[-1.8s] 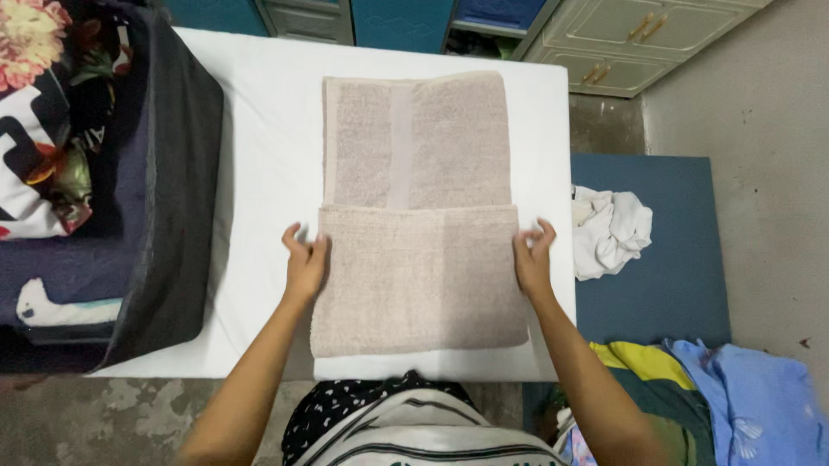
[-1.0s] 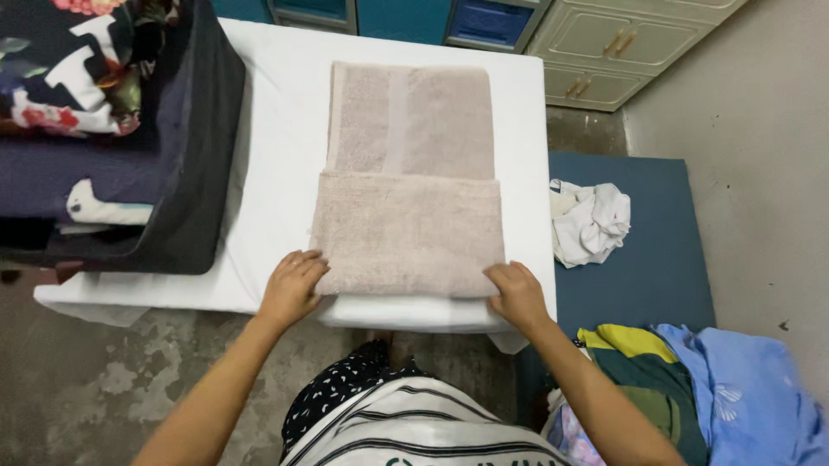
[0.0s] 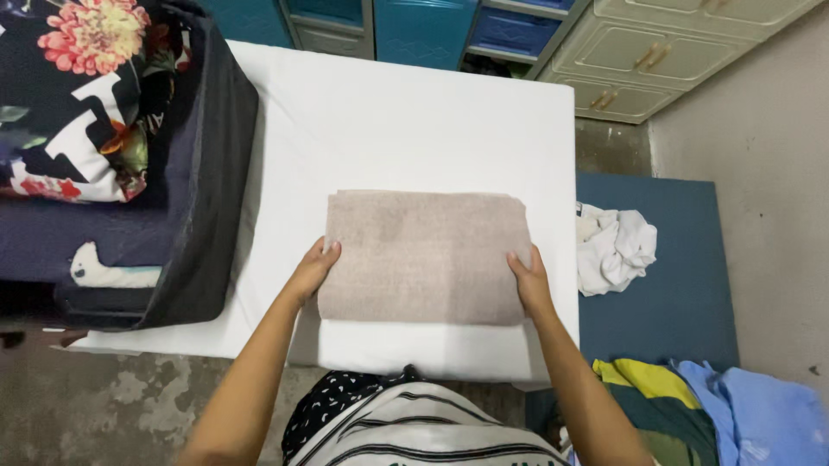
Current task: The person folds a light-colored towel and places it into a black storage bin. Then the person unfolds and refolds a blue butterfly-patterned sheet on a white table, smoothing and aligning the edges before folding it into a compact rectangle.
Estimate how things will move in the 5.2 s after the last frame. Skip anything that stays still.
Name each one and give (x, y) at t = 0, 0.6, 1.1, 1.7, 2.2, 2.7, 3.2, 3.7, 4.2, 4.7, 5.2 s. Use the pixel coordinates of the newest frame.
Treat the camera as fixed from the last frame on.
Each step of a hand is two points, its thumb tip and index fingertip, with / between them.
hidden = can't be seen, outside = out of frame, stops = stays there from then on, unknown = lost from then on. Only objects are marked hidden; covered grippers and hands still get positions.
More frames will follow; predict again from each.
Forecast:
beige towel: (425, 258) (413, 225) (419, 214) (440, 213) (440, 213) (430, 246) (422, 267) (256, 337) (195, 354) (225, 274) (173, 74)
left hand: (338, 242)/(341, 241) (356, 231)/(319, 218) (365, 225)/(351, 199) (399, 211)/(378, 181) (435, 244)/(431, 214) (363, 245)/(320, 229) (372, 263)/(383, 264) (182, 285)/(263, 291) (39, 272)/(192, 266) (82, 369)/(112, 241) (35, 120)/(114, 103)
right hand: (509, 254)/(514, 241) (486, 239)/(521, 221) (489, 232)/(502, 207) (479, 193)/(504, 182) (445, 241)/(466, 220) (489, 278)/(531, 267) (469, 272)/(449, 259) (386, 303)/(376, 277) (280, 350)/(260, 296) (336, 279)/(314, 240) (240, 54)/(247, 45)

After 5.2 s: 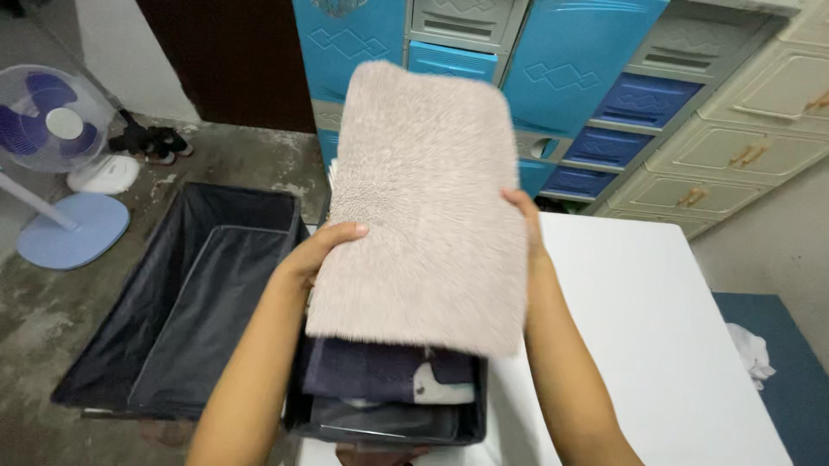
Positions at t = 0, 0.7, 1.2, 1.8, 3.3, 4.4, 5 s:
beige towel: (421, 210) (402, 242) (402, 228) (275, 230) (275, 230) (275, 230) (366, 201)
black fabric bin of folded linens: (395, 356) (395, 356) (395, 356) (395, 356) (395, 356) (395, 356) (344, 329)
empty black fabric bin: (194, 304) (194, 304) (194, 304) (240, 265) outside (508, 350) (560, 281)
left hand: (365, 232)/(380, 226) (336, 296)/(302, 225) (371, 287)/(355, 246) (206, 319)/(165, 302) outside (412, 377)/(412, 366) (291, 237)/(290, 248)
right hand: (503, 197)/(477, 193) (480, 295)/(502, 234) (450, 295)/(464, 257) (290, 338)/(327, 318) outside (521, 424)/(545, 393) (449, 247)/(449, 243)

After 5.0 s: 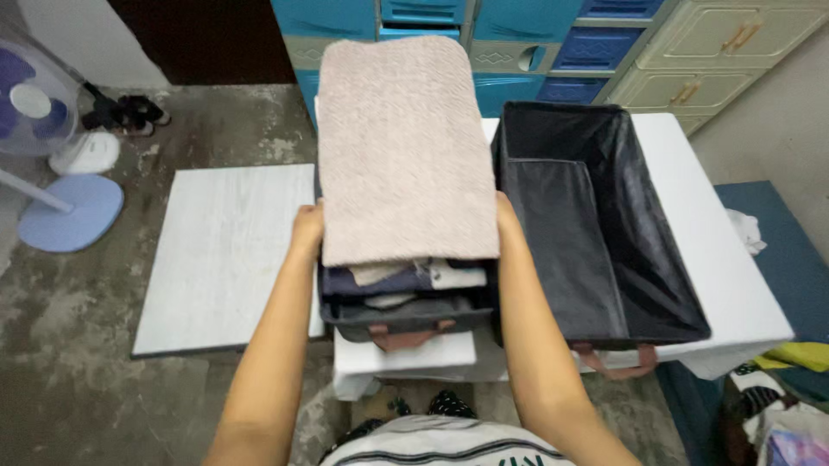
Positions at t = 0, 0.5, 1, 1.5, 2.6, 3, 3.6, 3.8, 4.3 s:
beige towel: (407, 153) (418, 144) (413, 126) (357, 160) (240, 169) (240, 169) (240, 169) (240, 169) hidden
black fabric bin of folded linens: (408, 272) (411, 259) (395, 256) (352, 276) (259, 253) stops
empty black fabric bin: (593, 227) (593, 227) (593, 227) (593, 227) (593, 227) (611, 243) (473, 215) (468, 214) (421, 223)
left hand: (325, 199)/(321, 211) (338, 199)/(343, 201) (316, 178)/(321, 180) (275, 212)/(280, 212) (362, 198)/(360, 192) (463, 274)/(460, 270) (402, 248)/(393, 231) (420, 272)/(404, 248) (689, 406)/(689, 382)
right hand: (476, 194)/(474, 191) (483, 195)/(477, 193) (471, 203)/(465, 204) (422, 211)/(417, 213) (491, 247)/(517, 222) (542, 264)/(550, 246) (394, 237)/(400, 227) (407, 251)/(415, 241) (698, 413)/(697, 400)

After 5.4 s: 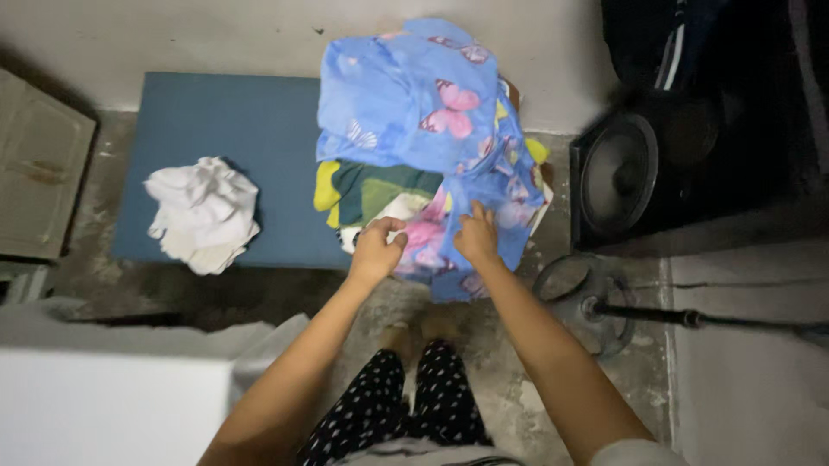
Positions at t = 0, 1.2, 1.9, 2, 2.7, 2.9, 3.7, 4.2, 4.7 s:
blue butterfly-patterned sheet: (427, 136) (447, 188) (455, 438) outside outside outside outside outside outside
left hand: (403, 235)/(400, 225) (438, 305)/(448, 288) outside outside outside outside outside outside outside
right hand: (461, 233)/(462, 221) (432, 244)/(450, 205) (435, 382)/(419, 380) (440, 390)/(427, 388) outside outside outside outside outside

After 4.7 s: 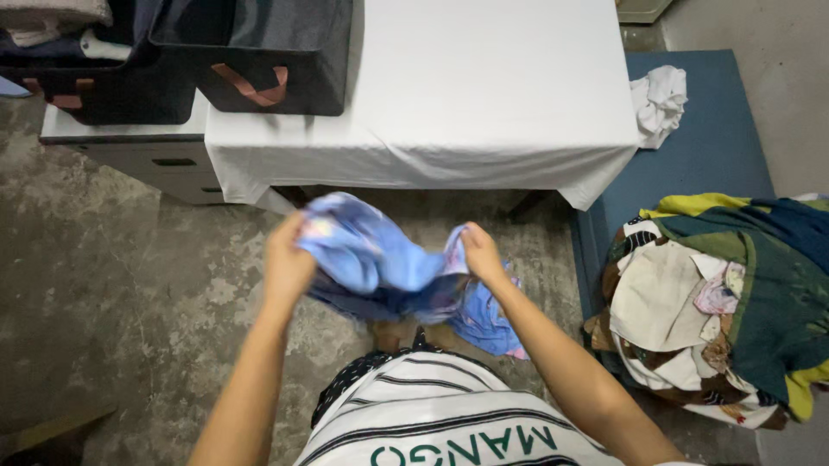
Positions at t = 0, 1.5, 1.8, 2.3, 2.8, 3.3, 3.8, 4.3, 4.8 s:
blue butterfly-patterned sheet: (389, 269) (432, 280) (424, 266) (431, 268) (457, 262) (437, 270) (420, 295) (442, 285) (432, 272)
left hand: (313, 234)/(320, 211) (365, 253)/(368, 245) (328, 228)/(331, 225) (363, 220)/(361, 210) (398, 253)/(380, 240) (373, 237)/(376, 217) (404, 271)/(409, 251) (414, 263)/(408, 249) (367, 249)/(357, 240)
right hand: (461, 230)/(460, 229) (515, 236)/(511, 229) (533, 223)/(527, 219) (559, 225)/(544, 211) (525, 226)/(542, 200) (500, 231)/(493, 230) (457, 280)/(460, 239) (464, 237)/(457, 223) (553, 214)/(552, 208)

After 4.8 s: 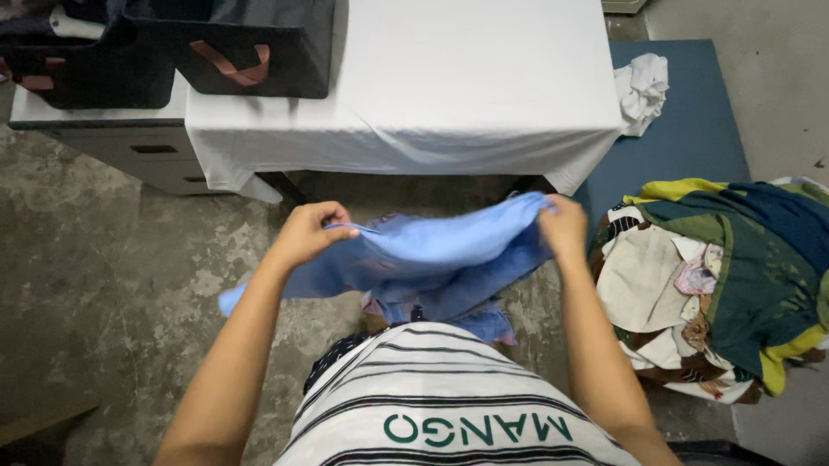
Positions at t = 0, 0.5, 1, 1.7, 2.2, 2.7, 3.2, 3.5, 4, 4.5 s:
blue butterfly-patterned sheet: (421, 259) (415, 269) (439, 256) (434, 273) (433, 279) (431, 282) (427, 279) (428, 279) (398, 271) (389, 276)
left hand: (357, 234)/(346, 225) (374, 245)/(375, 231) (384, 210)/(389, 206) (448, 213)/(449, 217) (434, 216)/(437, 227) (437, 226)/(441, 227) (443, 234)/(445, 235) (435, 224)/(436, 228) (368, 219)/(374, 218) (333, 236)/(342, 230)
right hand: (541, 205)/(540, 199) (444, 231)/(438, 230) (516, 193)/(510, 185) (472, 229)/(472, 229) (445, 248)/(440, 229) (440, 234)/(446, 227) (445, 237)/(458, 222) (439, 245)/(455, 227) (393, 269)/(400, 254) (364, 287)/(369, 278)

